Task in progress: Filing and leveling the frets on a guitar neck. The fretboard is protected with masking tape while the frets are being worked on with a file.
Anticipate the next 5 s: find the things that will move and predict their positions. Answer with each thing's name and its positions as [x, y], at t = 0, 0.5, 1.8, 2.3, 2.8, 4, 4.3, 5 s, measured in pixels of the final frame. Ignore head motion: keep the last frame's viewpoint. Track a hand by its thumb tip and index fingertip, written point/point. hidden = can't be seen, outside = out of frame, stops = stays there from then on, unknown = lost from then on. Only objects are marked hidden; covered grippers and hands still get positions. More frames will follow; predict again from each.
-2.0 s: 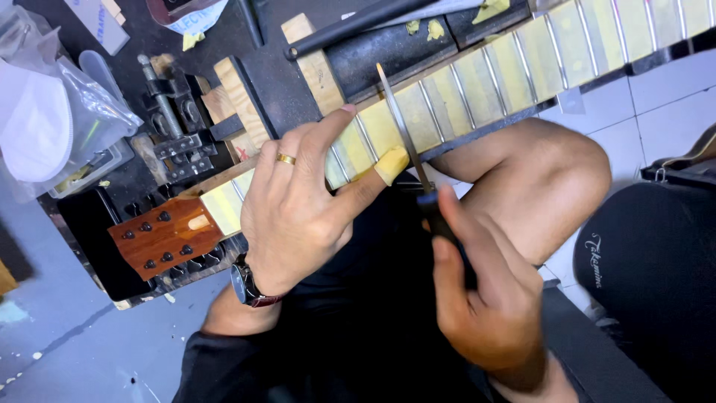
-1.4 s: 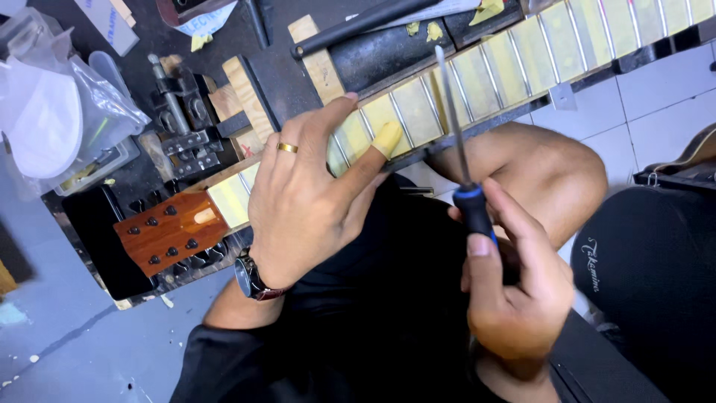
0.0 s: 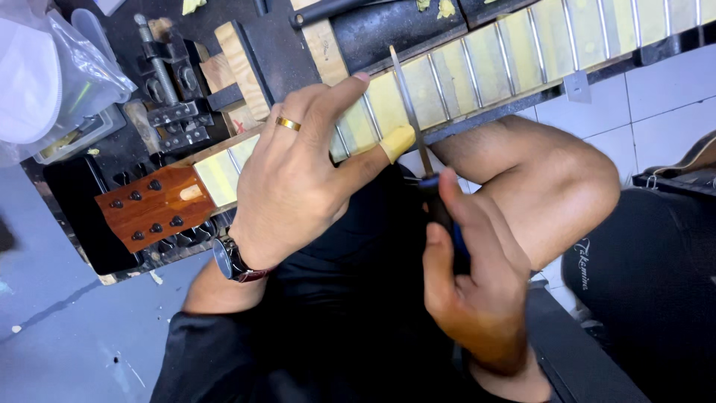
fret file with black and blue handle: [430, 179] [447, 234] [435, 205] [428, 161] [449, 230] [474, 215] [436, 227] [442, 206]
left hand: [381, 147]/[365, 111] [383, 144]/[366, 127] [366, 137]/[384, 146] [369, 135]/[390, 143] [374, 131]/[388, 137] [365, 132]/[378, 143] [366, 136]/[380, 151] [385, 137]/[376, 144]
right hand: [445, 231]/[449, 187] [457, 277]/[464, 237] [441, 243]/[446, 211] [434, 214]/[436, 173] [455, 268]/[461, 232] [483, 264]/[500, 217] [442, 268]/[451, 235] [448, 242]/[453, 210]

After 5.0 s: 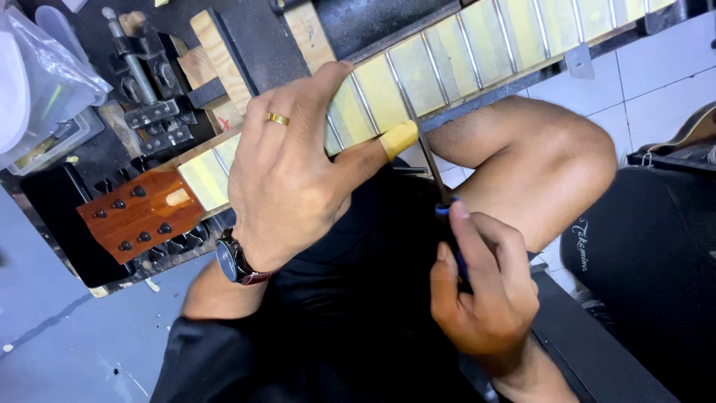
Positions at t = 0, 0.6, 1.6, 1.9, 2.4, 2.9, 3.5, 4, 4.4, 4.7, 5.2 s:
fret file with black and blue handle: [443, 199] [445, 207] [450, 213] [426, 160] [452, 222] [445, 178] [447, 157] [447, 219] [441, 190] [422, 153] [410, 112]
left hand: [380, 130]/[371, 138] [376, 130]/[369, 134] [383, 129]/[358, 91] [379, 126]/[364, 106] [382, 130]/[342, 72] [374, 133]/[345, 74] [371, 126]/[359, 109] [376, 128]/[360, 106] [382, 126]/[344, 69] [373, 126]/[358, 95] [357, 121]/[368, 124]
right hand: [451, 236]/[454, 203] [453, 243]/[456, 219] [456, 247]/[455, 220] [442, 206]/[454, 163] [458, 261]/[471, 227] [455, 228]/[468, 181] [452, 208]/[470, 159] [453, 260]/[456, 231] [457, 240]/[436, 206] [424, 219]/[416, 170] [429, 196]/[415, 128]

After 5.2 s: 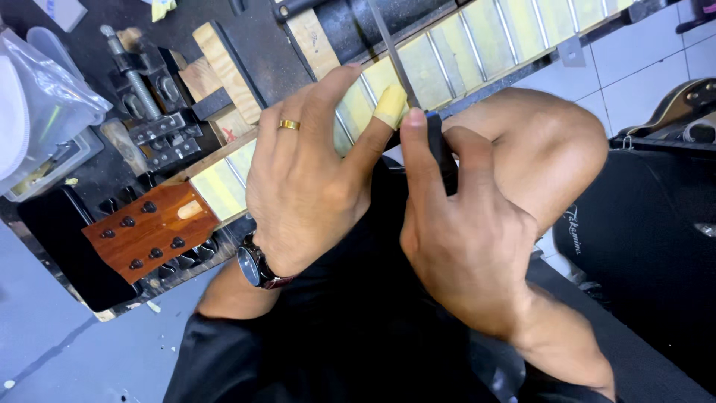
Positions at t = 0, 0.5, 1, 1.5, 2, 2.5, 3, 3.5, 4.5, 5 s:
fret file with black and blue handle: [417, 110] [471, 207] [463, 186] [469, 203] [464, 201] [463, 211] [463, 202] [463, 204] [451, 167] [469, 208]
left hand: [368, 122]/[380, 124] [379, 107]/[386, 114] [370, 98]/[397, 83] [366, 101]/[393, 89] [361, 100]/[397, 87] [361, 99]/[396, 83] [375, 100]/[396, 91] [371, 104]/[400, 89] [369, 101]/[398, 87] [385, 105]/[401, 97]
right hand: [440, 190]/[424, 125] [491, 239]/[484, 202] [483, 211]/[471, 172] [491, 237]/[481, 198] [485, 232]/[476, 191] [476, 246]/[474, 199] [477, 238]/[470, 198] [483, 236]/[475, 195] [477, 210]/[466, 159] [489, 244]/[480, 203]

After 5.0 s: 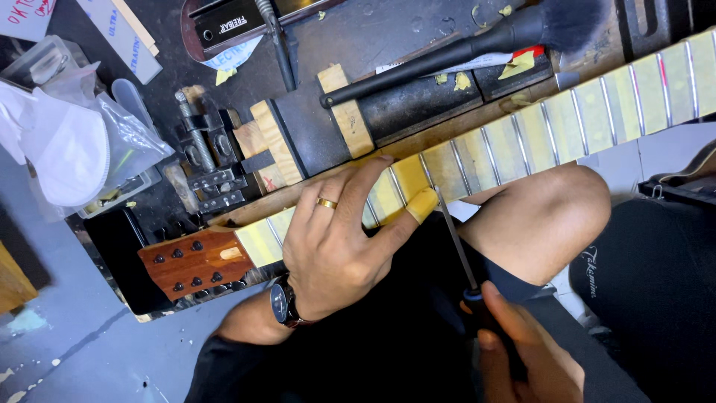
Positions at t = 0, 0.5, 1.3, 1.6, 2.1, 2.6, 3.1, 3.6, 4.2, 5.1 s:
fret file with black and blue handle: [473, 288] [466, 274] [464, 262] [459, 260] [458, 259] [457, 260] [455, 262] [618, 221] [672, 157] [507, 266]
left hand: [406, 205]/[421, 199] [395, 199]/[420, 191] [401, 204]/[408, 210] stops
right hand: [487, 325]/[484, 285] [481, 307]/[476, 261] [478, 308]/[478, 265] [474, 305]/[474, 263] [470, 306]/[472, 263] [468, 306]/[472, 264] [467, 309]/[471, 266] [591, 222]/[634, 147] [633, 169]/[665, 69] [501, 320]/[539, 262]

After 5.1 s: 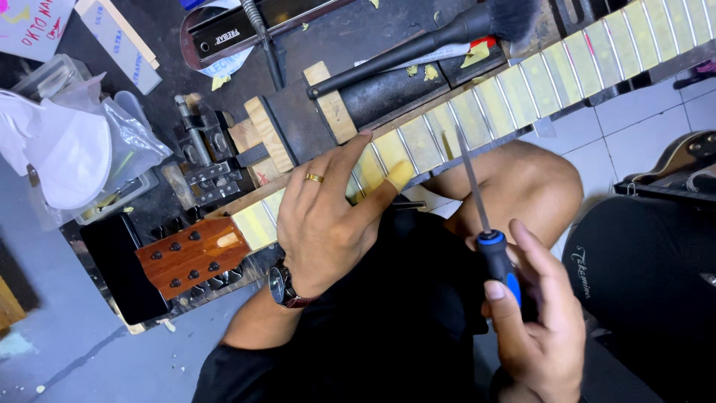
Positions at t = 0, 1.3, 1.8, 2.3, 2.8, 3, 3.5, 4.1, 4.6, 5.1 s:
fret file with black and blue handle: [488, 232] [449, 239] [480, 231] [494, 294] [478, 276] [468, 271] [442, 244] [434, 205] [449, 231] [452, 245]
left hand: [389, 177]/[392, 181] [382, 172]/[397, 170] [383, 177]/[387, 185] [389, 178]/[396, 162] [389, 181]/[404, 179] [397, 180]/[405, 168] [393, 189]/[382, 188] [366, 176]/[392, 166] [383, 175]/[395, 179] [373, 173]/[391, 178]
right hand: [488, 282]/[516, 225] [469, 278]/[463, 231] [483, 275]/[493, 223] [494, 340]/[516, 292] [482, 321]/[499, 273] [474, 315]/[488, 267] [455, 291]/[457, 252] [441, 255]/[442, 213] [452, 272]/[449, 235] [459, 274]/[458, 242]

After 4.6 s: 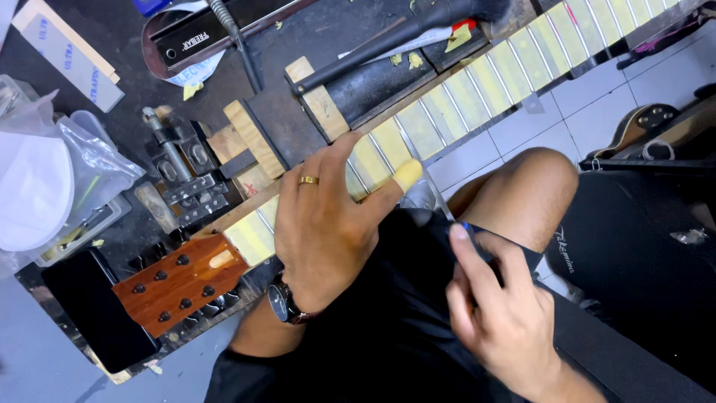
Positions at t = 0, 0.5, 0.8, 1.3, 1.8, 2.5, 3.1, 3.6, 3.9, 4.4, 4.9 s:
fret file with black and blue handle: [453, 222] [459, 235] [455, 231] [452, 228] [454, 232] [427, 185] [465, 208] [439, 184] [439, 194] [462, 239] [467, 246]
left hand: [381, 171]/[395, 173] [371, 170]/[391, 173] [375, 168]/[389, 173] [380, 172]/[394, 175] [370, 173]/[389, 174] [370, 171]/[394, 171] [390, 176]/[396, 173] [377, 170]/[407, 160] [374, 165]/[411, 150] [383, 169]/[408, 157] [392, 173]/[396, 179]
right hand: [460, 263]/[455, 225] [471, 263]/[466, 230] [466, 266]/[464, 228] [464, 271]/[459, 238] [466, 264]/[461, 226] [444, 244]/[438, 200] [491, 244]/[484, 200] [477, 227]/[457, 190] [478, 222]/[458, 191] [490, 253]/[471, 220] [487, 275]/[475, 240]

